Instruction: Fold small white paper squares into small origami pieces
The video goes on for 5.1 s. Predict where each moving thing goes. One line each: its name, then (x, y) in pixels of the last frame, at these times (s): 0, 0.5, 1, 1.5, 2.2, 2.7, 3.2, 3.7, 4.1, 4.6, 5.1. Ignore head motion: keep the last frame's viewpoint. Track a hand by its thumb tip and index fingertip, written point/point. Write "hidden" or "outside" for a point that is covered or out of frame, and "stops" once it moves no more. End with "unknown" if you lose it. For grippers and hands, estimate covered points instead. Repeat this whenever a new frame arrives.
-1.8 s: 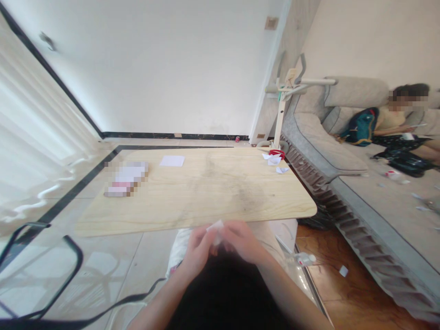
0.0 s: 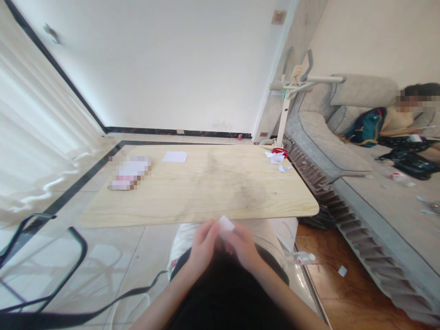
small folded white paper: (226, 225) (226, 228) (227, 225) (223, 233) (226, 225) (226, 233) (229, 229) (227, 224) (229, 230) (231, 235) (233, 229)
left hand: (220, 224)/(221, 241) (224, 226)/(224, 238) (224, 222)/(225, 230) (220, 221)/(218, 231) (227, 229)/(225, 249) (233, 240)/(226, 263) (232, 232)/(229, 253) (227, 229)/(225, 247) (228, 233)/(223, 253) (232, 236)/(226, 255) (228, 229)/(226, 242)
right hand: (224, 230)/(225, 243) (227, 228)/(227, 243) (223, 230)/(227, 248) (224, 231)/(225, 249) (231, 223)/(230, 239) (231, 227)/(235, 241) (233, 222)/(235, 236) (231, 225)/(228, 237) (232, 224)/(236, 240) (233, 225)/(236, 239) (236, 221)/(236, 232)

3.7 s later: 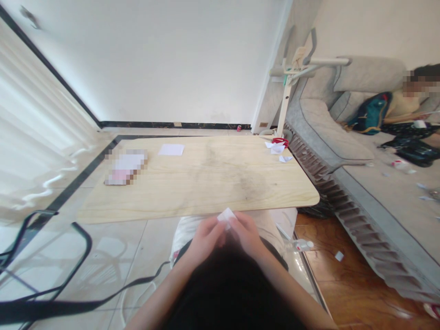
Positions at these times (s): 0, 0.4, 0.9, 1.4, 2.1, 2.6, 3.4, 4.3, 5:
small folded white paper: (226, 216) (228, 222) (230, 227) (232, 221) (223, 214) (221, 215) (223, 216) (224, 213) (227, 214)
left hand: (226, 221)/(225, 239) (227, 225)/(223, 245) (231, 228)/(225, 246) (227, 221)/(225, 234) (219, 215)/(219, 227) (220, 216)/(225, 225) (226, 219)/(228, 224) (227, 219)/(226, 215) (221, 218)/(220, 220)
right hand: (230, 217)/(228, 229) (231, 216)/(235, 232) (232, 217)/(235, 230) (235, 213)/(235, 224) (229, 223)/(227, 214) (229, 220)/(226, 216) (232, 217)/(230, 216) (233, 216)/(231, 216) (230, 218)/(231, 209)

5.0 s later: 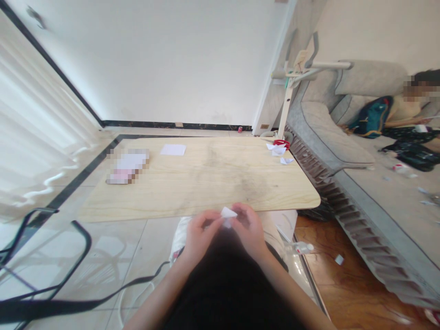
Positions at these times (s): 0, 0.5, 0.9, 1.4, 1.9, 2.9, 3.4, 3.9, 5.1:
left hand: (222, 219)/(221, 221) (225, 220)/(223, 212) (226, 219)/(227, 220) (227, 219)/(228, 219) (223, 216)/(226, 215) (225, 232)/(228, 240) (226, 233)/(230, 238) (227, 231)/(227, 236) (226, 220)/(227, 229)
right hand: (231, 219)/(232, 210) (232, 217)/(231, 213) (233, 216)/(231, 212) (236, 213)/(234, 210) (235, 214)/(232, 209) (233, 217)/(229, 215) (232, 218)/(229, 214) (233, 216)/(231, 214) (229, 217)/(227, 222)

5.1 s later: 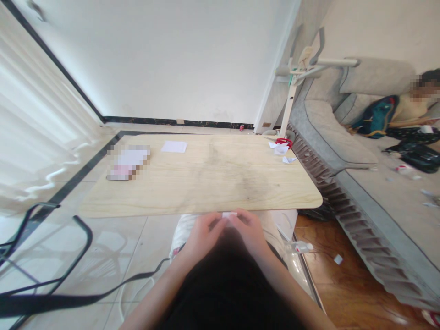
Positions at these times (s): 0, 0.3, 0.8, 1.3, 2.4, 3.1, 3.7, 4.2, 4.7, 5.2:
small folded white paper: (229, 217) (229, 218) (228, 219) (230, 220) (228, 229) (230, 231) (226, 230) (229, 224) (228, 217) (228, 218)
left hand: (227, 218)/(227, 228) (225, 217)/(226, 223) (224, 215)/(225, 221) (230, 219)/(228, 232) (228, 223)/(220, 243) (227, 225)/(221, 241) (221, 224)/(215, 244) (217, 219)/(222, 227) (226, 218)/(226, 220) (224, 218)/(225, 218)
right hand: (229, 216)/(227, 221) (230, 214)/(228, 222) (228, 216)/(228, 227) (234, 215)/(235, 228) (231, 221)/(236, 235) (230, 221)/(235, 236) (230, 224)/(235, 242) (234, 218)/(237, 236) (231, 221)/(231, 232) (233, 219)/(230, 217)

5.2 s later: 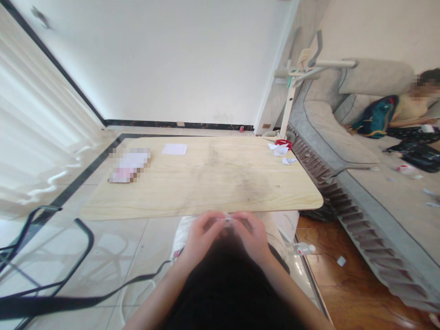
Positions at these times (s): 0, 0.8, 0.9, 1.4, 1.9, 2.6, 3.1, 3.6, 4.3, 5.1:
small folded white paper: (228, 219) (227, 218) (226, 218) (226, 218) (227, 220) (228, 219) (228, 220) (231, 218) (229, 218) (221, 214)
left hand: (224, 219)/(225, 220) (226, 226)/(228, 222) (226, 226)/(228, 223) (224, 220)/(220, 214) (226, 221)/(229, 220) (226, 221)/(228, 222) (227, 222)/(230, 225) (229, 221)/(232, 222) (228, 220)/(231, 231) (224, 215)/(227, 222)
right hand: (234, 220)/(231, 219) (234, 224)/(229, 223) (234, 223)/(230, 223) (230, 223)/(230, 217) (231, 222)/(229, 219) (233, 222)/(231, 222) (234, 221)/(234, 223) (237, 216)/(239, 223) (234, 216)/(235, 222) (228, 227)/(222, 221)

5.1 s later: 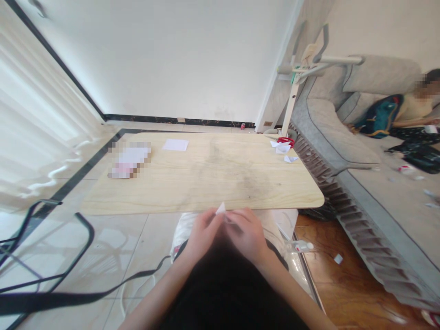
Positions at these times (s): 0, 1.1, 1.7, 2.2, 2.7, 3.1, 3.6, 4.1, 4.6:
small folded white paper: (222, 211) (229, 216) (230, 219) (235, 216) (232, 220) (230, 221) (228, 221) (229, 219) (229, 223)
left hand: (225, 213)/(228, 219) (228, 217)/(227, 234) (226, 221)/(221, 240) (224, 220)/(224, 235) (227, 220)/(224, 241) (227, 222)/(222, 244) (224, 221)/(217, 242) (221, 220)/(221, 209) (226, 232)/(231, 215)
right hand: (229, 224)/(223, 218) (232, 217)/(233, 230) (231, 220)/(234, 235) (236, 215)/(236, 230) (230, 221)/(232, 234) (232, 219)/(233, 234) (231, 219)/(233, 235) (233, 218)/(237, 232) (230, 221)/(236, 233)

